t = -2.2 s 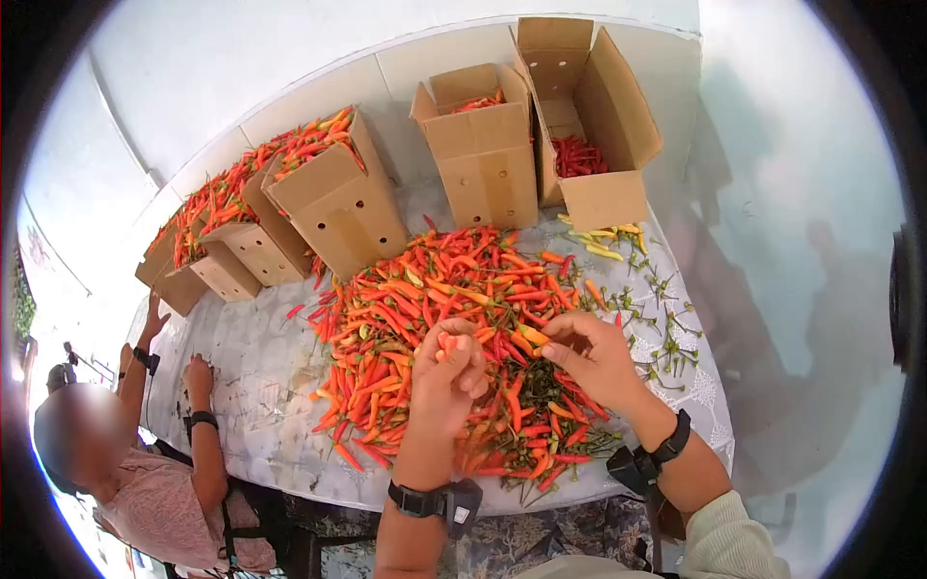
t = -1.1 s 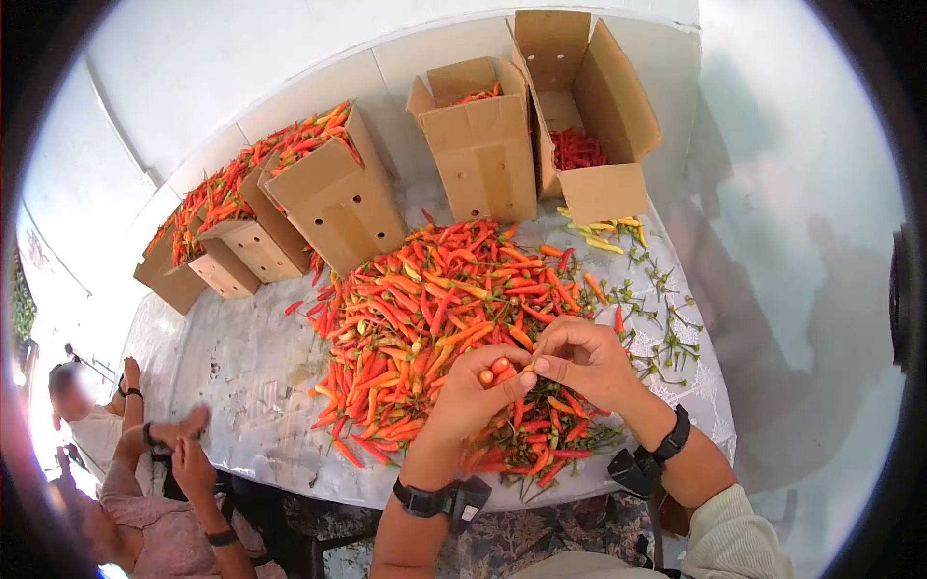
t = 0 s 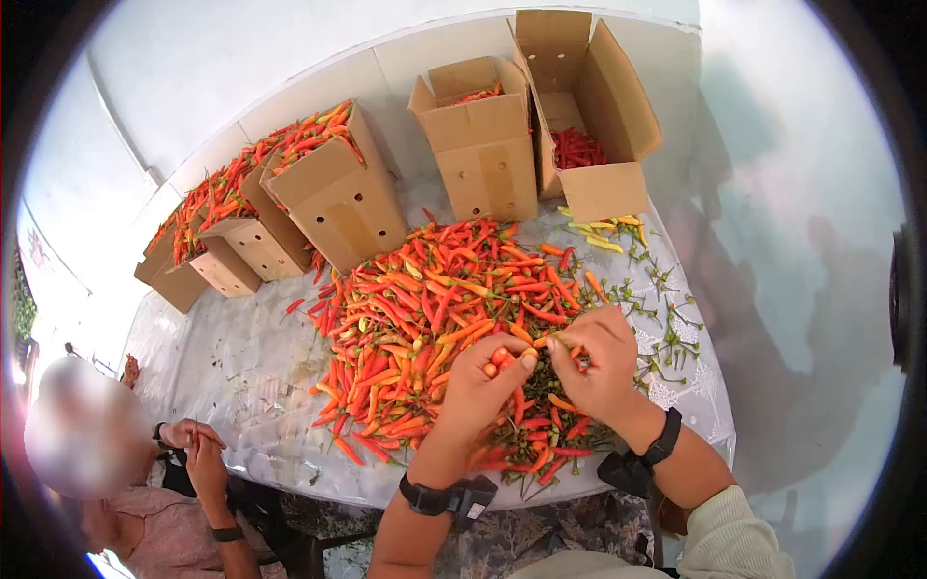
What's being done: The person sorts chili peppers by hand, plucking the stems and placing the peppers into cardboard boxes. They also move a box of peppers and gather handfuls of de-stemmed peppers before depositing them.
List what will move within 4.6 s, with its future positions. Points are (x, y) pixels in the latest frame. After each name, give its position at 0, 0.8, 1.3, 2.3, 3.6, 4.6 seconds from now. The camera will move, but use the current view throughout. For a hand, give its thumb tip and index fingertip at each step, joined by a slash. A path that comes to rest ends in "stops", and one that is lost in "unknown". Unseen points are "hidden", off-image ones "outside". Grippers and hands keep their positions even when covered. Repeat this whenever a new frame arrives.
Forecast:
bunch of orange and red chili peppers: (500, 362) (458, 345) (479, 350) (495, 358) (482, 348) (464, 342)
orange chili pepper: hidden (522, 336) (533, 310) (512, 351) hidden hidden
left hand: (531, 358)/(530, 353) (487, 337)/(476, 335) (512, 341)/(504, 344) (521, 356)/(526, 357) (503, 341)/(509, 342) (485, 334)/(483, 329)
right hand: (554, 341)/(565, 338) (538, 354)/(546, 335) (546, 334)/(552, 317) (535, 351)/(540, 350) (579, 310)/(582, 303) (556, 327)/(551, 315)

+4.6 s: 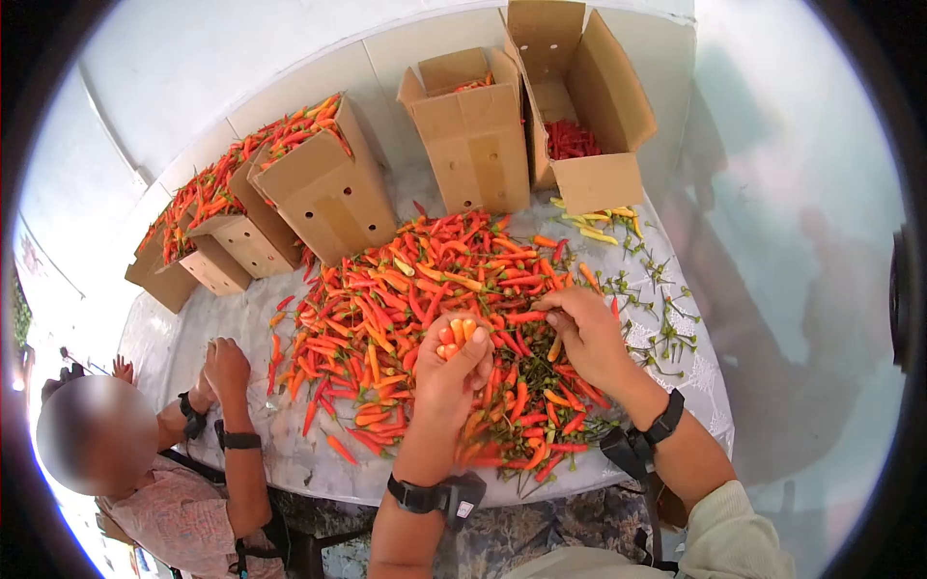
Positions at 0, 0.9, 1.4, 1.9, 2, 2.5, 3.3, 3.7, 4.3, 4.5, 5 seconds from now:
bunch of orange and red chili peppers: (456, 337) (494, 358) (496, 357) (498, 358) (499, 358) (439, 330) (452, 334) (465, 337) (472, 341) stops
left hand: (478, 330)/(476, 323) (529, 366)/(520, 344) (530, 360)/(523, 353) (531, 361)/(524, 354) (531, 362)/(524, 355) (455, 323)/(458, 313) (470, 328)/(471, 321) (499, 336)/(480, 321) (513, 342)/(486, 323) (515, 344)/(490, 327) (511, 350)/(488, 326)
right hand: (551, 321)/(546, 309) (531, 345)/(534, 346) (529, 352)/(546, 348) (532, 353)/(550, 349) (531, 353)/(549, 350) (558, 314)/(561, 301) (559, 318)/(556, 309) (528, 350)/(526, 343) (525, 356)/(527, 351) (525, 360)/(529, 357) (528, 370)/(531, 362)

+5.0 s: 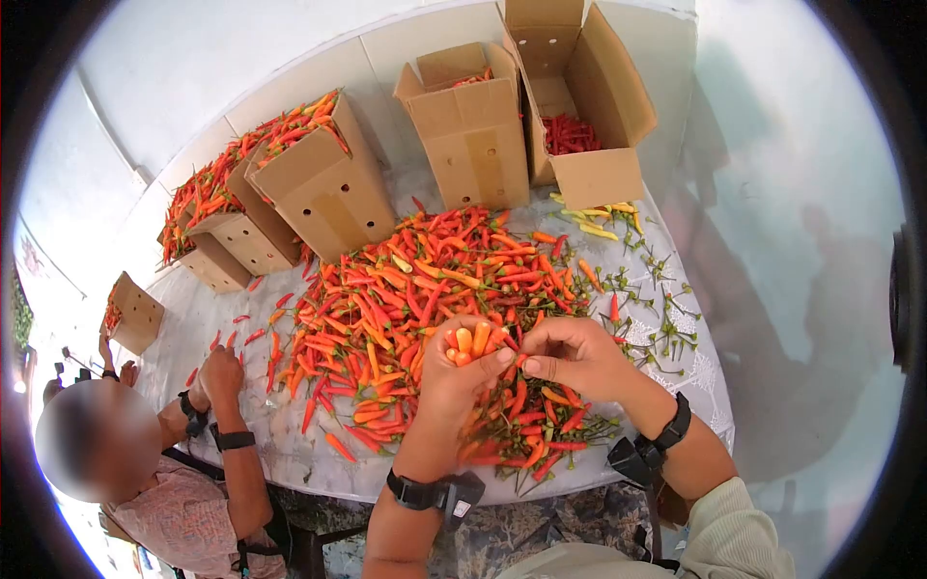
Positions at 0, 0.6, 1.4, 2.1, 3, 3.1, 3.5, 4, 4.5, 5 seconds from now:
bunch of orange and red chili peppers: (472, 342) (482, 361) (446, 334) (433, 339) (490, 349) (489, 351) (494, 358) (491, 358) (494, 357) (455, 341)
orange-red chili pepper: hidden hidden hidden (568, 275) (517, 347) (516, 349) (524, 357) (527, 359) hidden hidden
left hand: (508, 348)/(485, 324) (515, 390)/(504, 346) (460, 326)/(464, 315) (395, 311)/(433, 294) (522, 361)/(509, 334) (522, 361)/(512, 338) (529, 365)/(522, 346) (528, 368)/(520, 351) (527, 370)/(519, 347) (473, 339)/(471, 321)
right hand: (525, 368)/(528, 361) (545, 315)/(538, 301) (531, 397)/(522, 377) (581, 276)/(564, 273) (527, 347)/(529, 341) (526, 346)/(527, 340) (530, 338)/(539, 348) (538, 331)/(535, 342) (553, 313)/(549, 320) (591, 333)/(580, 326)

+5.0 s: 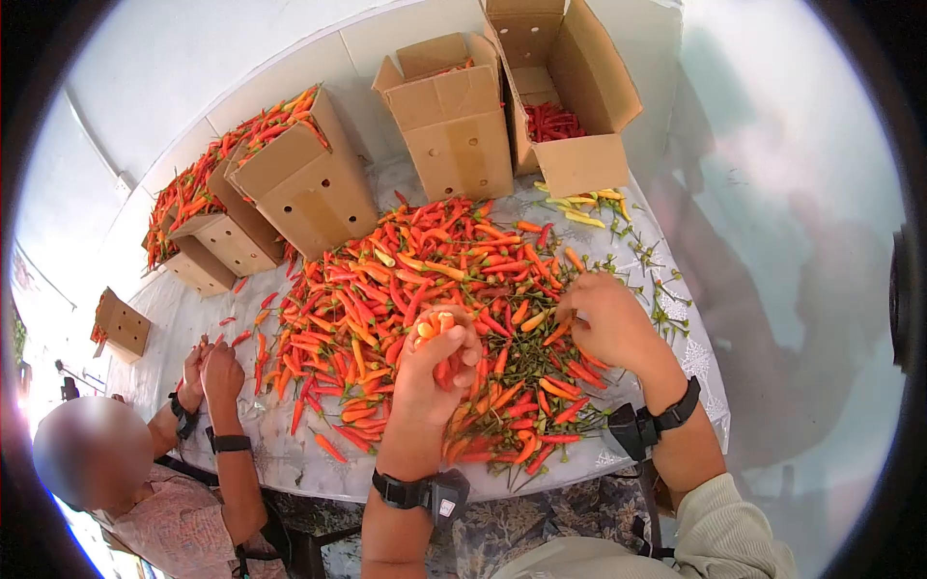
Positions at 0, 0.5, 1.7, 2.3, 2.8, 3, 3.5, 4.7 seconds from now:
bunch of orange and red chili peppers: (439, 334) (445, 334) (487, 356) (491, 360) (455, 343) (439, 335) (474, 345) (488, 356)
orange chili pepper: hidden (515, 321) (509, 356) (514, 363) hidden hidden hidden hidden
left hand: (457, 333)/(455, 314) (468, 330)/(463, 314) (525, 369)/(513, 346) (529, 374)/(519, 352) (501, 351)/(479, 336) (476, 334)/(459, 321) (516, 358)/(496, 332) (525, 366)/(509, 345)
right hand: (579, 322)/(568, 316) (538, 330)/(540, 315) (520, 339)/(527, 343) (525, 336)/(530, 345) (567, 276)/(576, 247) (530, 340)/(529, 320) (519, 331)/(522, 326) (519, 333)/(521, 338)

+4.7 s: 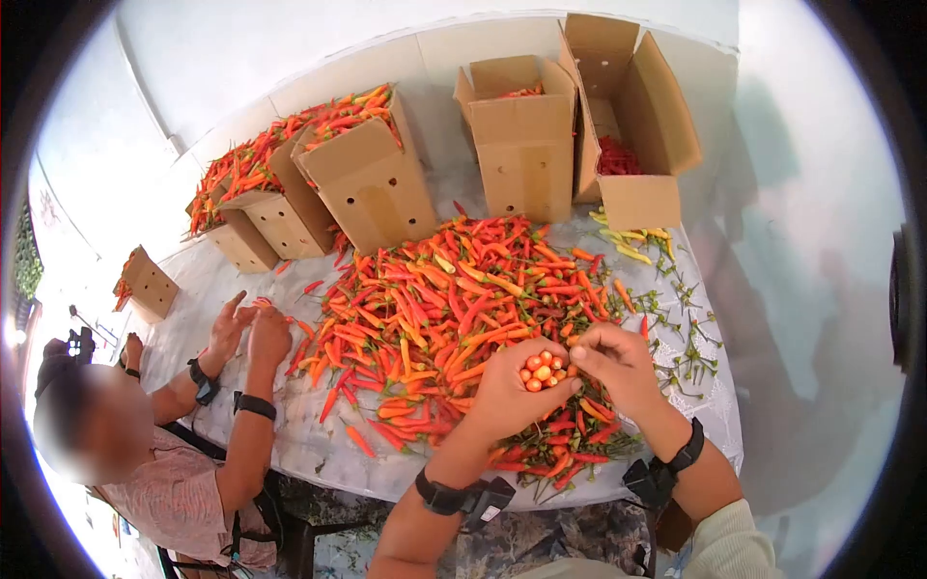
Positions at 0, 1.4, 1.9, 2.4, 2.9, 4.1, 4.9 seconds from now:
bunch of orange and red chili peppers: (543, 371) (536, 360) (500, 343) (495, 338) (495, 336) (536, 362) (526, 359)
left hand: (577, 383)/(564, 362) (569, 371)/(557, 353) (540, 353)/(519, 325) (529, 341)/(511, 323) (528, 342)/(512, 319) (569, 379)/(556, 352) (562, 375)/(552, 347)
right hand: (576, 352)/(575, 357) (570, 366)/(571, 354) (551, 439)/(549, 422) (554, 433)/(552, 405) (563, 382)/(563, 364) (574, 349)/(575, 351) (608, 315)/(600, 323)

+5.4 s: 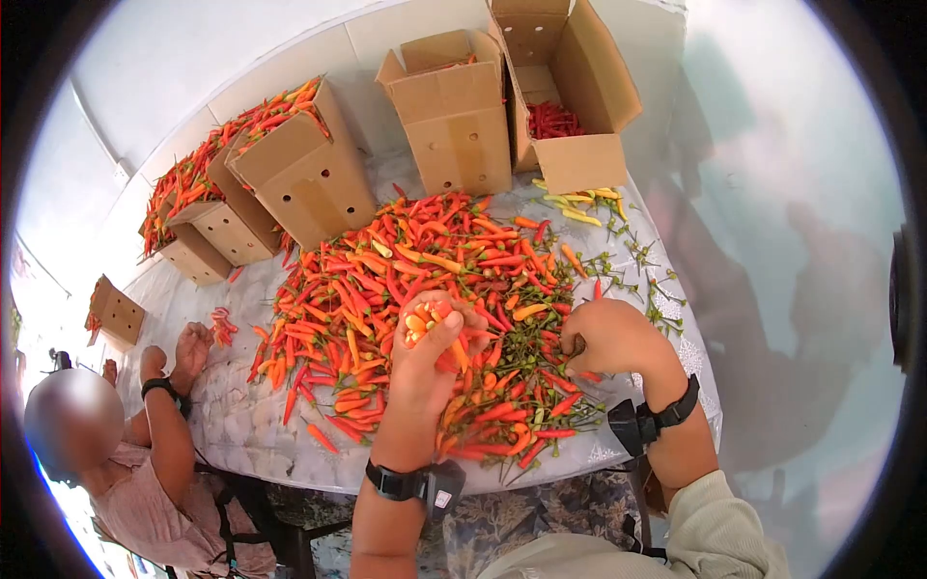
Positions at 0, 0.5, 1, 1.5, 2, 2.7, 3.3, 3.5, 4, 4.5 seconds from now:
bunch of orange and red chili peppers: (430, 323) (445, 329) (466, 338) (479, 344) (447, 328) (413, 315) (416, 318) (430, 319) (468, 334) (473, 337)
slender red chili pepper: hidden (521, 347) (494, 332) (519, 341) hidden hidden hidden hidden hidden hidden
left hand: (451, 315)/(444, 301) (485, 327)/(470, 310) (506, 345)/(492, 323) (517, 358)/(503, 338) (487, 340)/(464, 307) (421, 315)/(417, 289) (449, 320)/(430, 295) (462, 319)/(442, 295) (498, 340)/(484, 312) (511, 349)/(496, 323)
right hand: (577, 369)/(577, 349) (522, 323)/(524, 311) (512, 331)/(515, 319) (520, 317)/(529, 325) (539, 297)/(544, 273) (507, 404)/(501, 368) (496, 357)/(502, 347) (522, 315)/(524, 318) (523, 315)/(524, 317) (518, 325)/(530, 319)

